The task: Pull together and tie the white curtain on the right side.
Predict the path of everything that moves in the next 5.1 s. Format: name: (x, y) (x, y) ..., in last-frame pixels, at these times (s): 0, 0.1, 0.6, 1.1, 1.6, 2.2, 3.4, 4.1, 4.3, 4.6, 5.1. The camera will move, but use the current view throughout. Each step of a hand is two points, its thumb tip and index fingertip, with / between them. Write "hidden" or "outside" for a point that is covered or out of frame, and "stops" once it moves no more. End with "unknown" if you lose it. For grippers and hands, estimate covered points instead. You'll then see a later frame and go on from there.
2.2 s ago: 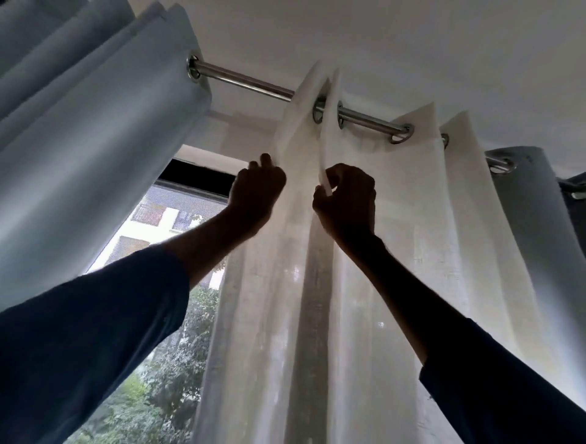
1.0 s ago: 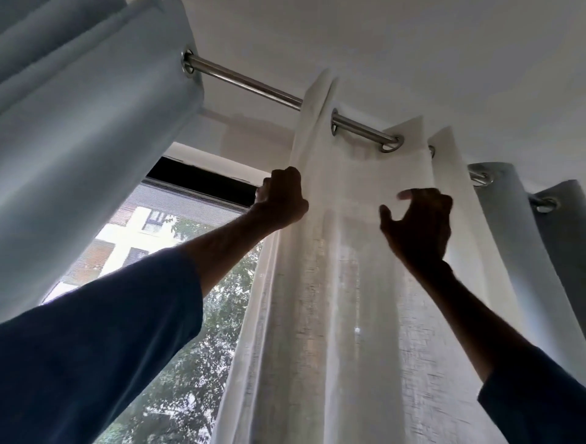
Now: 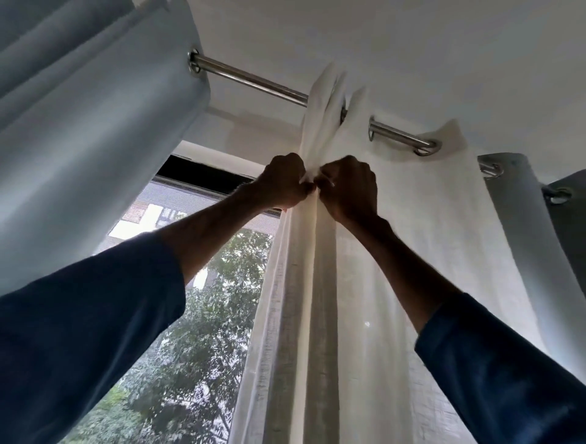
white sheer curtain: (357, 293) (359, 291) (355, 303) (367, 315) (371, 299) (333, 294) (329, 289) (318, 314) (316, 315) (319, 306) (324, 318)
left hand: (312, 185)/(294, 183) (316, 190)/(301, 187) (325, 192)/(326, 165) (347, 190)/(326, 208) (333, 197)/(316, 210) (323, 200)/(313, 204) (325, 224)/(311, 214) (329, 223)/(315, 242) (326, 207)/(320, 243) (327, 233)/(317, 241) (327, 222)/(325, 226)
right hand: (320, 181)/(327, 193) (328, 193)/(341, 203) (323, 202)/(326, 204) (330, 217)/(326, 223) (430, 236)/(480, 233) (333, 187)/(338, 201) (357, 236)/(385, 258) (322, 236)/(320, 233) (315, 252)/(306, 249) (348, 259)/(336, 251) (330, 248)/(316, 246)

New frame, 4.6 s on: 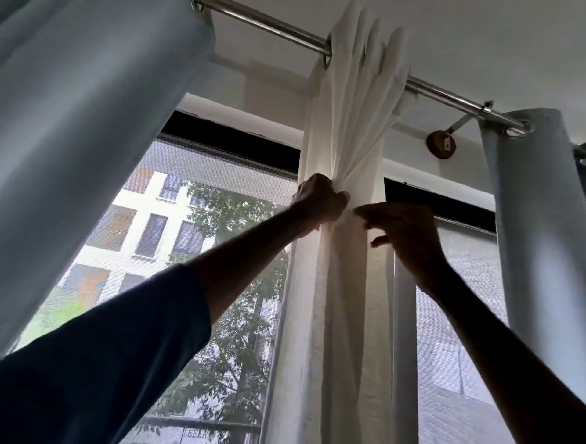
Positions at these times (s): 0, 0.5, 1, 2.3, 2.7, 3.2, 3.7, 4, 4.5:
white sheer curtain: (339, 265) (345, 277) (358, 292) outside outside outside outside outside outside
left hand: (349, 192)/(337, 200) (351, 179)/(347, 185) (354, 209)/(336, 189) outside outside outside outside outside outside
right hand: (371, 219)/(359, 209) (352, 207)/(338, 205) (363, 234)/(361, 237) outside outside outside outside outside outside

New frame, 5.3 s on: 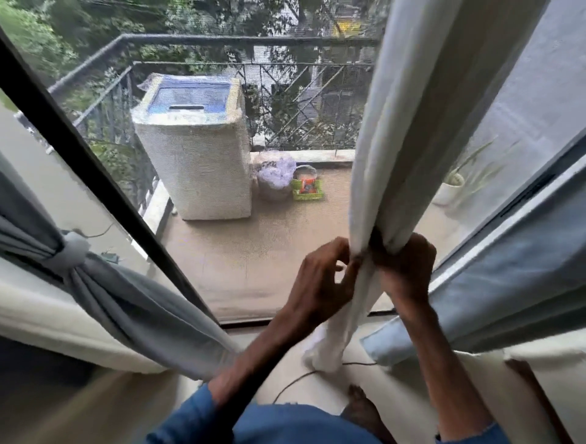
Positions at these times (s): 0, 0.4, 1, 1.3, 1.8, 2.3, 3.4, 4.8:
white sheer curtain: (389, 192) (385, 188) (351, 181) (339, 189) (341, 195) (345, 191) (357, 178) (329, 176)
white fabric tieback strap: hidden hidden hidden (349, 275) (349, 265) (358, 263) hidden (322, 259)
left hand: (356, 257)/(352, 256) (350, 246)/(346, 234) (355, 223)/(335, 234) (338, 226)/(326, 224) (339, 228)/(327, 232) (340, 231)/(332, 233) (335, 246)/(331, 246) (321, 217)/(303, 226)
right hand: (369, 228)/(389, 258) (359, 243)/(368, 247) (330, 277)/(336, 243) (363, 271)/(369, 250) (358, 268)/(357, 270) (375, 265)/(369, 263) (328, 247)/(329, 231) (313, 263)/(323, 245)

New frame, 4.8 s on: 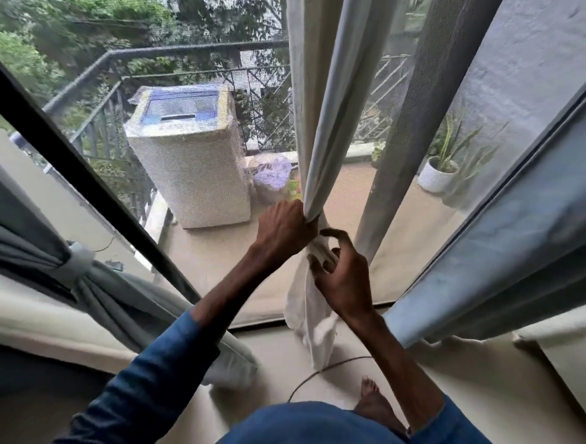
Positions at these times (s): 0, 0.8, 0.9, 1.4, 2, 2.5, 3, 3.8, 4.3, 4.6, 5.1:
white sheer curtain: (320, 169) (312, 169) (310, 167) (307, 167) (291, 162) (310, 167) (306, 173) (327, 174) (310, 173) (311, 175) (298, 172)
white fabric tieback strap: (320, 251) (322, 242) (317, 247) (323, 247) (321, 235) (321, 226) (320, 227) (311, 243) (305, 249) (310, 262) (306, 252)
left hand: (316, 210)/(300, 220) (314, 209)/(312, 216) (314, 211)/(315, 218) (302, 225)/(308, 229) (289, 219)/(291, 233) (306, 240)/(309, 217) (306, 250)/(305, 259) (305, 255)/(294, 264) (308, 247)/(309, 250) (301, 238)/(300, 256) (301, 238)/(282, 240)
right hand: (311, 255)/(320, 237) (337, 242)/(330, 238) (333, 248)/(326, 249) (348, 240)/(343, 245) (354, 228)/(353, 224) (317, 230)/(314, 233) (309, 235)/(308, 224) (309, 244)/(325, 233) (315, 257)/(312, 246) (297, 262)/(311, 248) (311, 250)/(315, 253)

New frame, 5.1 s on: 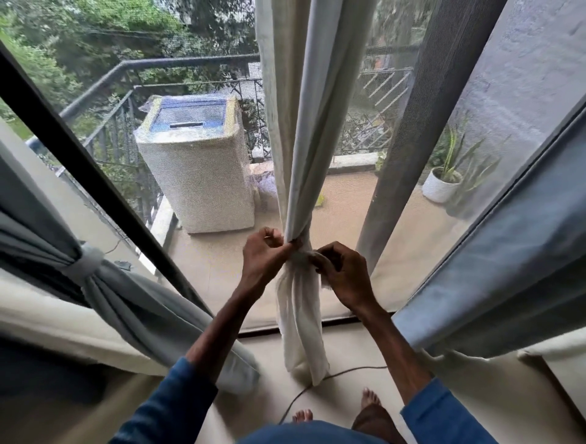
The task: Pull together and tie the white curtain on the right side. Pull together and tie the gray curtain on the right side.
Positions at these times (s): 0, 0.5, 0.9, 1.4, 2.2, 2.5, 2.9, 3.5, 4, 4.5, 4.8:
white sheer curtain: (300, 179) (302, 175) (311, 171) (312, 170) (322, 176) (318, 178) (338, 177) (356, 169) hidden hidden hidden
white fabric tieback strap: (307, 256) (324, 245) (307, 251) (312, 246) (316, 253) (313, 255) (330, 257) (346, 254) (346, 254) hidden hidden
left hand: (302, 243)/(284, 245) (306, 236)/(303, 237) (301, 247)/(305, 253) (303, 245)/(304, 253) (308, 247)/(296, 260) (309, 241)/(300, 258) (327, 247)/(315, 256) (354, 277)/(346, 284) outside/(585, 226) outside unknown
right hand: (312, 255)/(316, 258) (338, 244)/(341, 243) (316, 250)/(308, 242) (313, 247)/(311, 240) (315, 266)/(317, 252) (316, 264)/(310, 244) (329, 265)/(330, 250) (388, 275)/(387, 253) outside outside unknown

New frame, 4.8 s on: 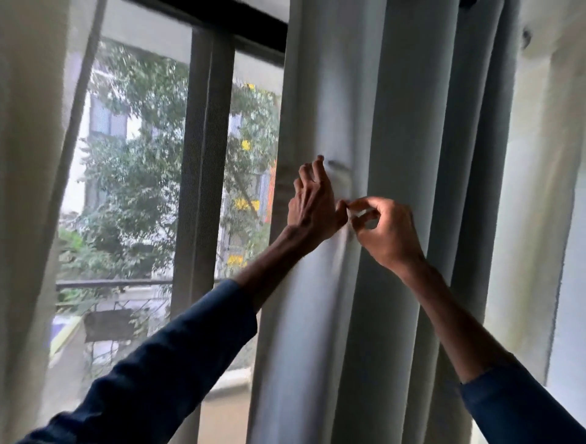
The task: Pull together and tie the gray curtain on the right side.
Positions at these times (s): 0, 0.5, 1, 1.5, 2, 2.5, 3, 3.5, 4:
gray eyelet curtain: (389, 211) (389, 138) (389, 113) (391, 112) (398, 115) (427, 127) (403, 132) (420, 145) (418, 151)
left hand: (346, 204)/(320, 159) (340, 78)/(313, 72) (341, 51)/(328, 66) outside/(302, 0) (342, 36)/(328, 17) (398, 70)/(394, 59) (317, 75)/(315, 69) (352, 123)/(355, 123) (346, 141)/(342, 142)
right hand: (352, 217)/(351, 210) (348, 93)/(372, 85) (385, 48)/(382, 48) (295, 16)/(291, 9) (405, 56)/(442, 58) (444, 84)/(445, 96) (360, 55)/(363, 66) (377, 113)/(372, 128) (356, 171)/(350, 158)

